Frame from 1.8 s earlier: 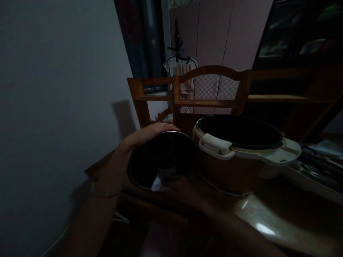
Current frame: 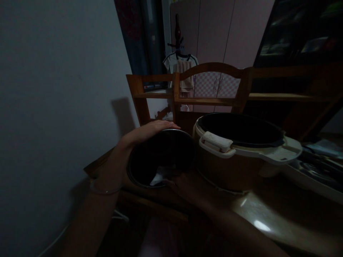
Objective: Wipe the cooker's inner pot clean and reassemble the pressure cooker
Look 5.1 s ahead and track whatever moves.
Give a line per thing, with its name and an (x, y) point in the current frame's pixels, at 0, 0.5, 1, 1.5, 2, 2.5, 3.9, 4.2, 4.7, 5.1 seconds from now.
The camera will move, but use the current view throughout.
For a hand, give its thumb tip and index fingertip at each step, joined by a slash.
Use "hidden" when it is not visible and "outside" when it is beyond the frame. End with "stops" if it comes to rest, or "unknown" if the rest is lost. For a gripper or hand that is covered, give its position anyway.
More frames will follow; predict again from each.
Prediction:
white paper wipe: (161, 176) (161, 177) (161, 179) (162, 175) (159, 181) (159, 183) (163, 182) (165, 182) (163, 175) (164, 174)

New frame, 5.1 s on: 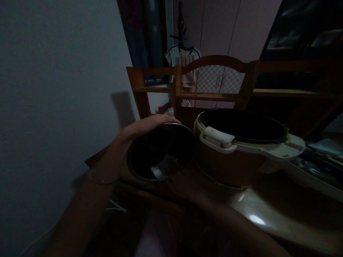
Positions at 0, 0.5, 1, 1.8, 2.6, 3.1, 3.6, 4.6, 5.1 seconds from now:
white paper wipe: (163, 168) (166, 166) (165, 168) (157, 180) (161, 180) (161, 175) (173, 164) (181, 152) (176, 151)
right hand: (166, 178)/(160, 167) (168, 178)/(165, 170) (167, 178)/(159, 167) (166, 191)/(155, 169) (171, 184)/(158, 173) (166, 184)/(159, 169) (168, 174)/(168, 166) (181, 163)/(180, 164) (177, 161)/(177, 162)

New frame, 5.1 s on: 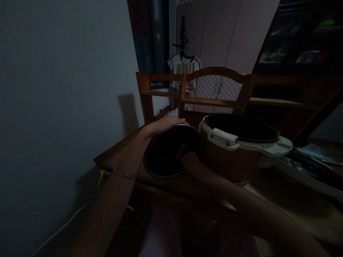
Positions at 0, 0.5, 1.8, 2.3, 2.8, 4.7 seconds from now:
white paper wipe: (182, 151) hidden (178, 141) (160, 157) (152, 156) (152, 137)
left hand: (186, 120)/(190, 126) (186, 120)/(190, 126) (183, 117)/(187, 125) (183, 119)/(187, 126) (178, 118)/(184, 124) (175, 117)/(179, 122)

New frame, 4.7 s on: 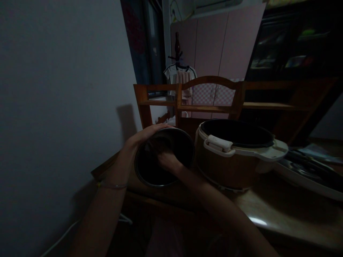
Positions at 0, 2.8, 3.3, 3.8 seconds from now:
white paper wipe: (150, 146) hidden (162, 144) (155, 153)

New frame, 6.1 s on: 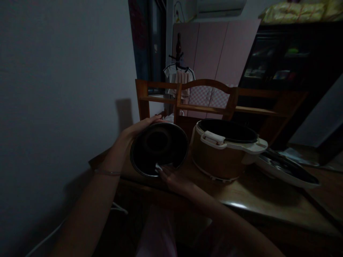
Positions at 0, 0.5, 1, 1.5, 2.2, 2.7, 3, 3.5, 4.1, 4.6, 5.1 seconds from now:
black inner pot: hidden (149, 153) (157, 152) (163, 149) (165, 150) (167, 149) (170, 148) (170, 149) (170, 149) (169, 148) (168, 147)
white paper wipe: (161, 168) (144, 174) (146, 173) (147, 168) (175, 165) (177, 159) (178, 160) (163, 166) (166, 165) stops
right hand: (166, 178)/(157, 169) (147, 187)/(138, 177) (149, 187)/(140, 173) (151, 181)/(142, 163) (176, 177)/(175, 177) (170, 165)/(173, 165) (169, 165)/(174, 167) (164, 170)/(162, 170) (167, 169)/(168, 169) (165, 167)/(164, 167) (165, 168)/(166, 165)

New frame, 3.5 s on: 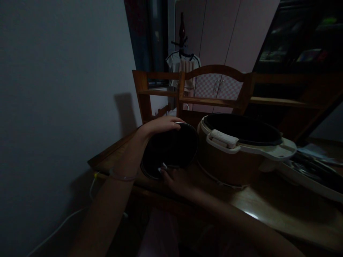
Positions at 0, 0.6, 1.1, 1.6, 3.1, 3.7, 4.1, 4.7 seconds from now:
white paper wipe: (163, 168) (167, 167) (166, 163) (167, 166) (163, 183) (171, 178) (173, 177) (171, 174)
right hand: (164, 174)/(163, 173) (167, 172)/(169, 171) (166, 170)/(165, 168) (165, 171)/(167, 167) (165, 181)/(161, 178) (176, 180)/(169, 172) (177, 179)/(172, 173) (171, 175)/(170, 170)

